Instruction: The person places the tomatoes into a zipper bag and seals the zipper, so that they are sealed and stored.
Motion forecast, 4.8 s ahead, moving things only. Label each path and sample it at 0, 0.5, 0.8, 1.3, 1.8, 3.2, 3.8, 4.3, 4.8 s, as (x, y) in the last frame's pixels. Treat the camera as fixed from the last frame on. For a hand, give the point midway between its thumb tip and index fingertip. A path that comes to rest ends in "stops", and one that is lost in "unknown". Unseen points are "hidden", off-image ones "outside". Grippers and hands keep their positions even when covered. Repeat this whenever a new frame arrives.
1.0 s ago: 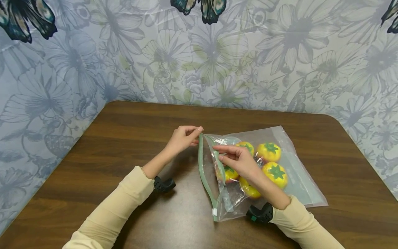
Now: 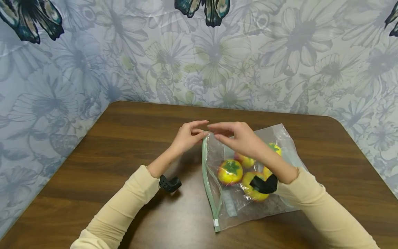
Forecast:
clear zipper bag of tomatoes: (250, 177) (249, 178) (249, 179) (248, 176) (247, 176) (219, 171) (218, 172) (217, 172) (214, 174)
left hand: (208, 128) (204, 125) (206, 129) (211, 198) (212, 229) (174, 117) stops
right hand: (211, 135) (206, 131) (209, 138) (212, 133) (214, 127) (264, 117) (258, 118) (201, 100) (174, 110)

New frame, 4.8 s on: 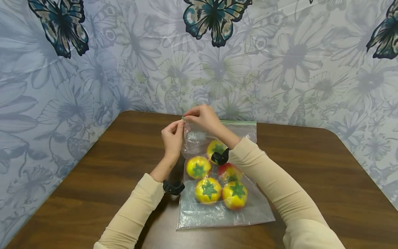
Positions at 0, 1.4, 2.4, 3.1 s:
right hand: (184, 117) (218, 120) (251, 121) unknown

